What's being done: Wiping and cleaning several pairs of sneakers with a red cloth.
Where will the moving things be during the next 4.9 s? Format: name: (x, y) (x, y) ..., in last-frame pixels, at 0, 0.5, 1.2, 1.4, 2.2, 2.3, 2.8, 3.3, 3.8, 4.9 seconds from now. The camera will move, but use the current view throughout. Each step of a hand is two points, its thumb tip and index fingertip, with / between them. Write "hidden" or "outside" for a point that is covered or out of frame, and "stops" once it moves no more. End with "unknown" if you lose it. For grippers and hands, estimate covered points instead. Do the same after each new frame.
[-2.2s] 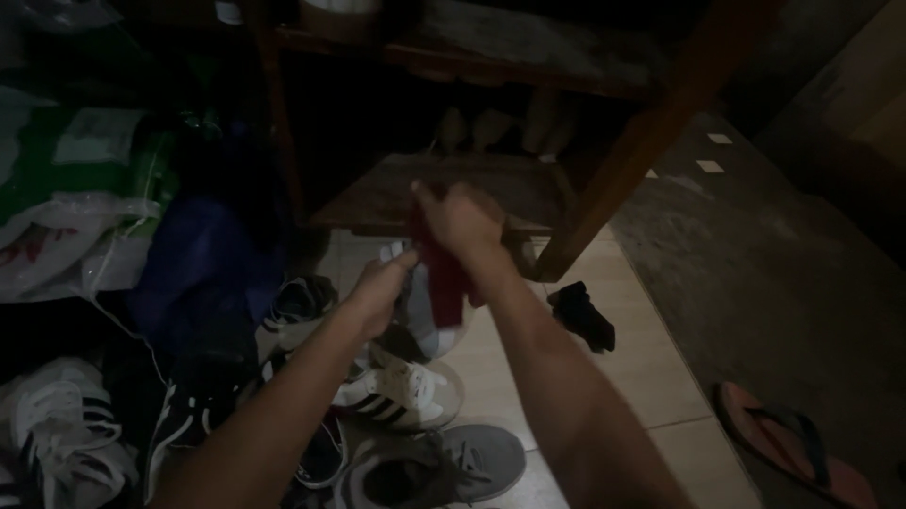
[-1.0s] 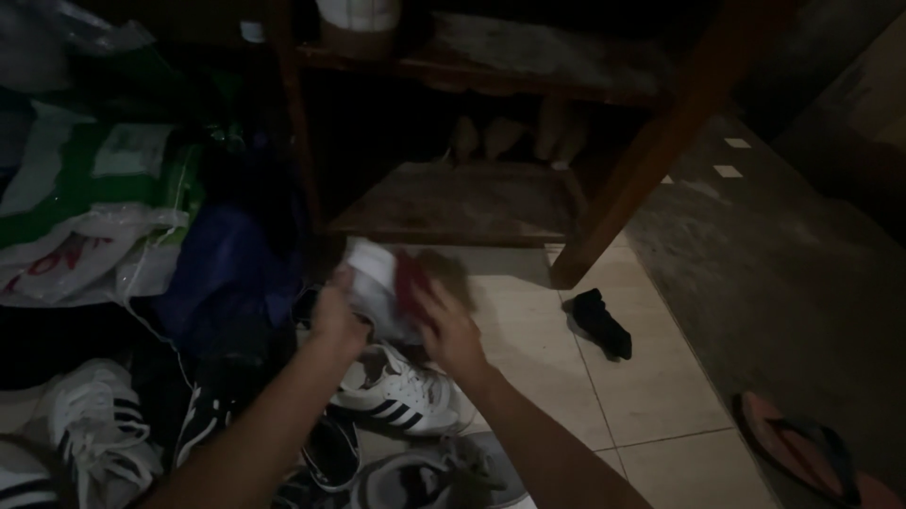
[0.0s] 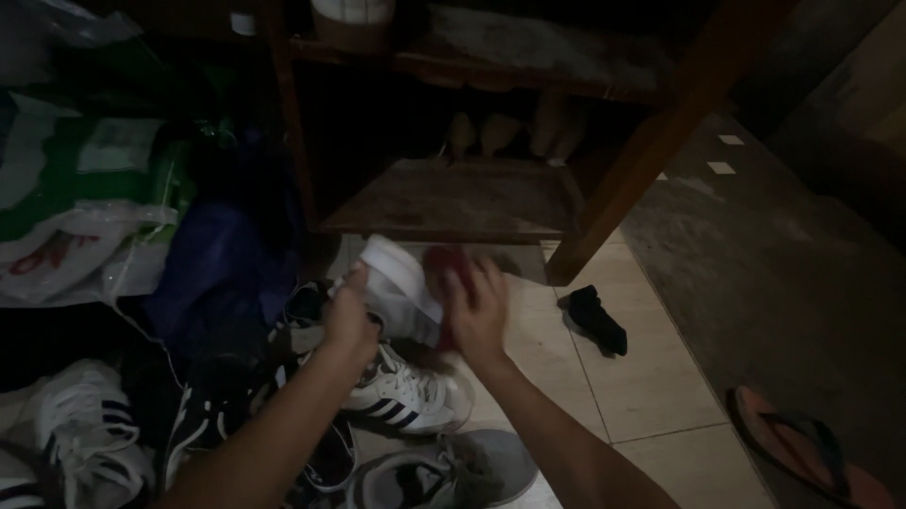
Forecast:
red cloth: (446, 283) (396, 280) (461, 318) (467, 303) (518, 276) (533, 307) (488, 261) (513, 309) (484, 277) (519, 282)
gray sneaker with white stripes: (398, 291) (373, 290) (404, 277) (389, 289) (440, 311) (437, 315) (417, 331) (434, 333) (425, 335) (441, 343)
left hand: (360, 260)/(379, 263) (359, 278)/(372, 272) (435, 303)/(419, 321) (404, 292)/(406, 300) (463, 339)/(441, 332) (455, 331)/(427, 333) (418, 281)/(407, 308) (430, 294)/(409, 328) (431, 288)/(410, 324) (439, 303)/(423, 330)
right hand: (452, 279)/(465, 255) (416, 323)/(403, 284) (459, 308)/(465, 286) (476, 321)/(475, 297) (543, 236)/(528, 258) (547, 234)/(528, 249) (471, 274)/(483, 256) (537, 242)/(512, 245) (496, 237)/(491, 238) (544, 235)/(506, 241)

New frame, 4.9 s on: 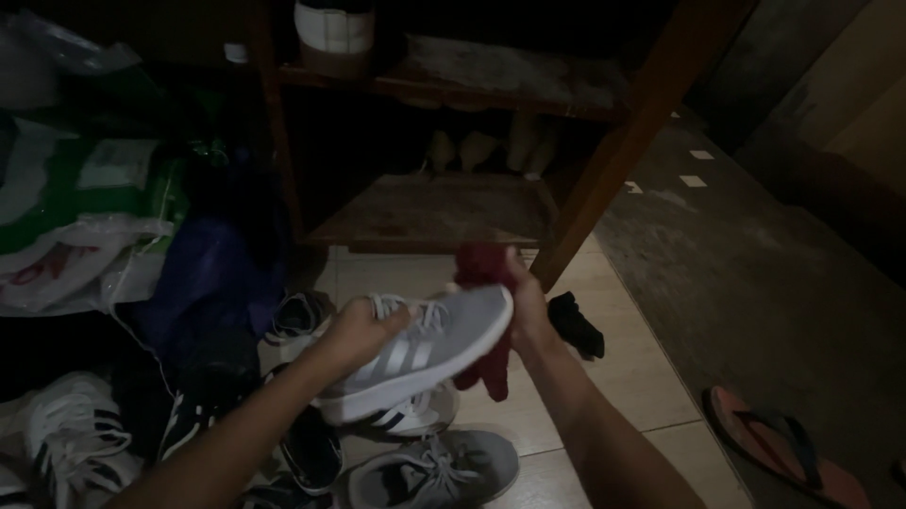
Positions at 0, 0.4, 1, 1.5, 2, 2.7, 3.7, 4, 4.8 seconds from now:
red cloth: (487, 290) (503, 278) (434, 291) (414, 322) (398, 301) (425, 310) (474, 346) (462, 329) (436, 312)
gray sneaker with white stripes: (415, 349) (448, 303) (421, 328) (385, 321) (387, 337) (389, 339) (410, 329) (407, 332) (394, 337)
left hand: (412, 311)/(398, 338) (445, 277)/(419, 306) (425, 317)/(421, 286) (385, 309)/(386, 287) (375, 330)/(373, 308) (371, 331)/(373, 305) (373, 335)/(377, 312) (375, 337)/(379, 316) (376, 341)/(381, 319)
right hand: (508, 245)/(475, 253) (519, 173)/(501, 219) (435, 226)/(424, 242) (414, 299)/(417, 284) (394, 316)/(393, 298) (410, 337)/(411, 315) (468, 323)/(473, 324) (462, 342)/(465, 332) (428, 331)/(442, 321)

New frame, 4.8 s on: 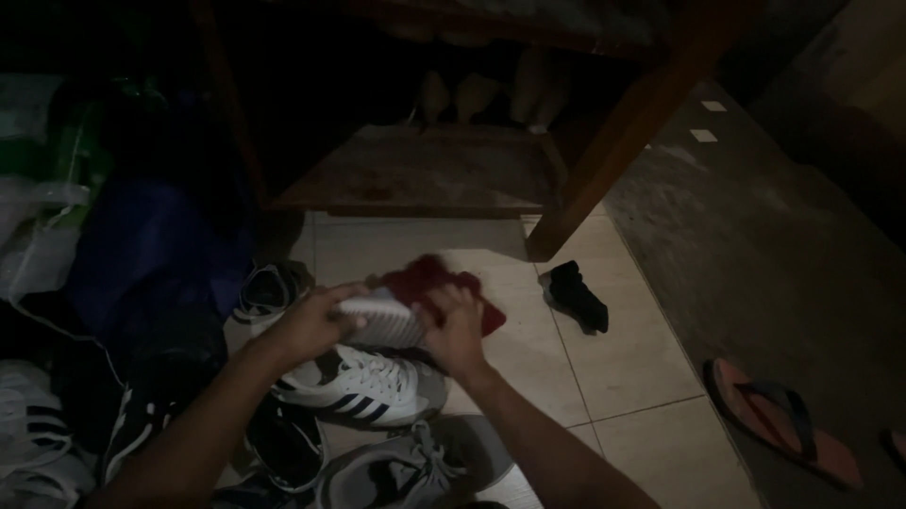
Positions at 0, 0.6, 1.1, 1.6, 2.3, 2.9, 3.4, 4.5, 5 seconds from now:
red cloth: (432, 287) (462, 336) (476, 317) (467, 273) (392, 279) (465, 348) (433, 342) (488, 355) (478, 317)
gray sneaker with white stripes: (385, 317) (426, 314) (417, 307) (408, 319) (369, 350) (384, 358) (379, 360) (433, 418) (424, 371)
left hand: (365, 322)/(370, 295) (385, 310)/(367, 298) (338, 270)/(314, 248) (454, 225)/(410, 254) (343, 269)/(366, 274) (355, 285)/(332, 285) (356, 291)/(340, 289) (426, 338)/(399, 351) (403, 293)/(380, 276)
right hand: (423, 308)/(438, 296) (476, 298)/(469, 299) (493, 249)/(485, 240) (464, 226)/(463, 213) (387, 259)/(391, 244) (467, 304)/(470, 288) (441, 330)/(437, 314) (518, 319)/(487, 307) (500, 272)/(484, 256)

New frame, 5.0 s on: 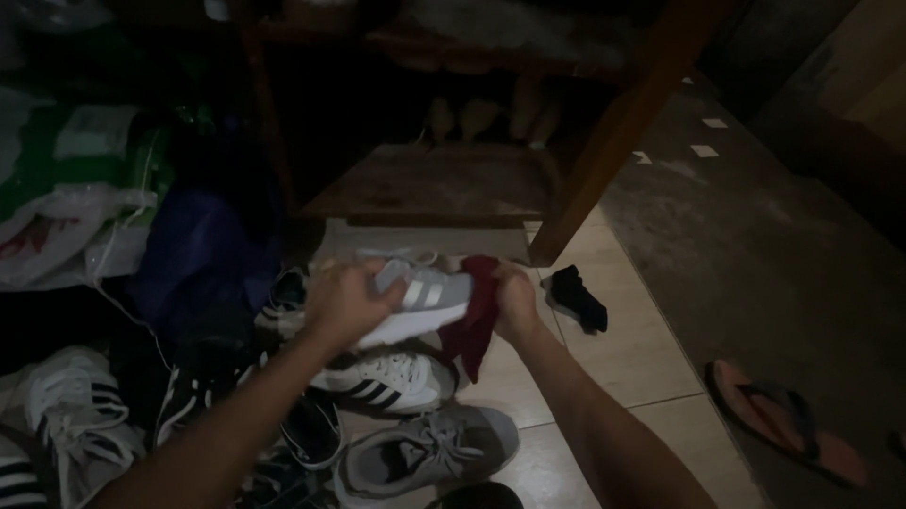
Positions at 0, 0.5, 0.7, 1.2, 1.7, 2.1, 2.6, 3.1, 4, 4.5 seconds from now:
red cloth: (474, 314) (536, 294) (520, 311) (495, 320) (453, 283) (466, 245) (390, 288) (388, 257) (434, 237) (388, 329)
gray sneaker with white stripes: (405, 303) (406, 282) (405, 317) (413, 353) stops
gray sneaker with white stripes: (426, 451) (426, 451) (426, 451) (412, 481) (394, 415) (375, 360) (362, 339) (347, 306) (288, 222) (314, 270)
left hand: (403, 285)/(383, 273) (404, 293)/(400, 289) (415, 338)/(415, 312) (397, 485)/(433, 445) (385, 376)/(412, 358) (384, 318)/(410, 301) (397, 302)/(389, 312) (331, 254)/(343, 268) (335, 211)/(338, 213) (294, 199)/(288, 219)
right hand: (493, 272)/(478, 258) (566, 277)/(556, 259) (555, 276)/(543, 261) (531, 279)/(516, 270) (487, 243)/(467, 235) (496, 225)/(477, 204) (377, 290)/(380, 273) (396, 208)/(389, 205) (361, 194)/(358, 176) (390, 249)/(395, 242)

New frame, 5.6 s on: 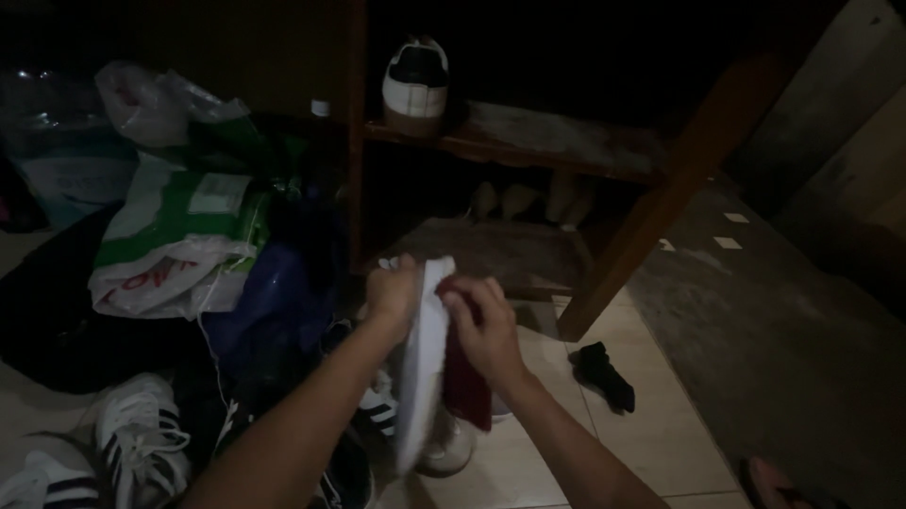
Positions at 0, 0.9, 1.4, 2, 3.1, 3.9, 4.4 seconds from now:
red cloth: (464, 368) (468, 362) (460, 367) (474, 359) (439, 303) (439, 301) (424, 351)
gray sneaker with white stripes: (418, 356) (409, 372) (405, 371) (405, 367) (394, 307) (365, 347) (356, 363)
left hand: (409, 255)/(416, 278) (413, 271)/(410, 277) (415, 271)/(420, 291) (434, 270)/(424, 303) (404, 263)/(406, 264) (334, 285)/(329, 294) (345, 311)/(338, 322)
right hand: (449, 298)/(451, 284) (453, 284)/(456, 273) (452, 299)/(453, 285) (461, 280)/(466, 278) (450, 230)/(454, 213) (424, 301)/(415, 309) (425, 378)/(418, 358)

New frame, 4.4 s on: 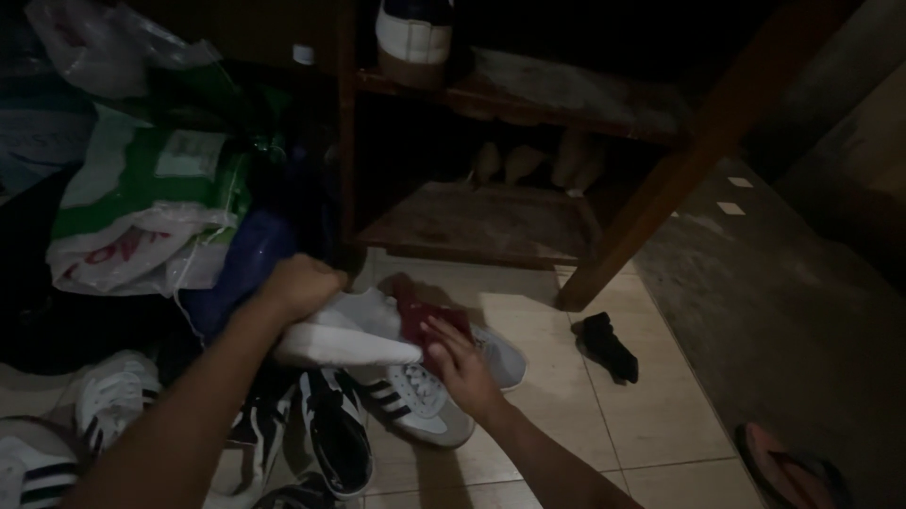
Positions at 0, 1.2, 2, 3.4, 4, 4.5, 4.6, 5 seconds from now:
red cloth: (429, 320) (472, 286) (523, 291) (473, 309) (511, 292) (485, 322) (500, 333) (540, 286)
gray sneaker with white stripes: (357, 331) (406, 317) (429, 298) (426, 291) (432, 296) (424, 322) (416, 324) (424, 329)
left hand: (344, 276)/(336, 286) (412, 294)/(402, 306) (412, 269)/(392, 281) (408, 275)/(416, 280) (403, 274)/(379, 275) (419, 284)/(436, 301) (421, 288)/(419, 302) (438, 339)/(437, 326)
right hand: (430, 348)/(422, 327) (489, 279)/(490, 271) (559, 238)/(521, 236) (496, 268)/(502, 242) (543, 206)/(528, 180) (489, 251)/(481, 259) (503, 245)/(490, 259) (592, 212)/(587, 221)

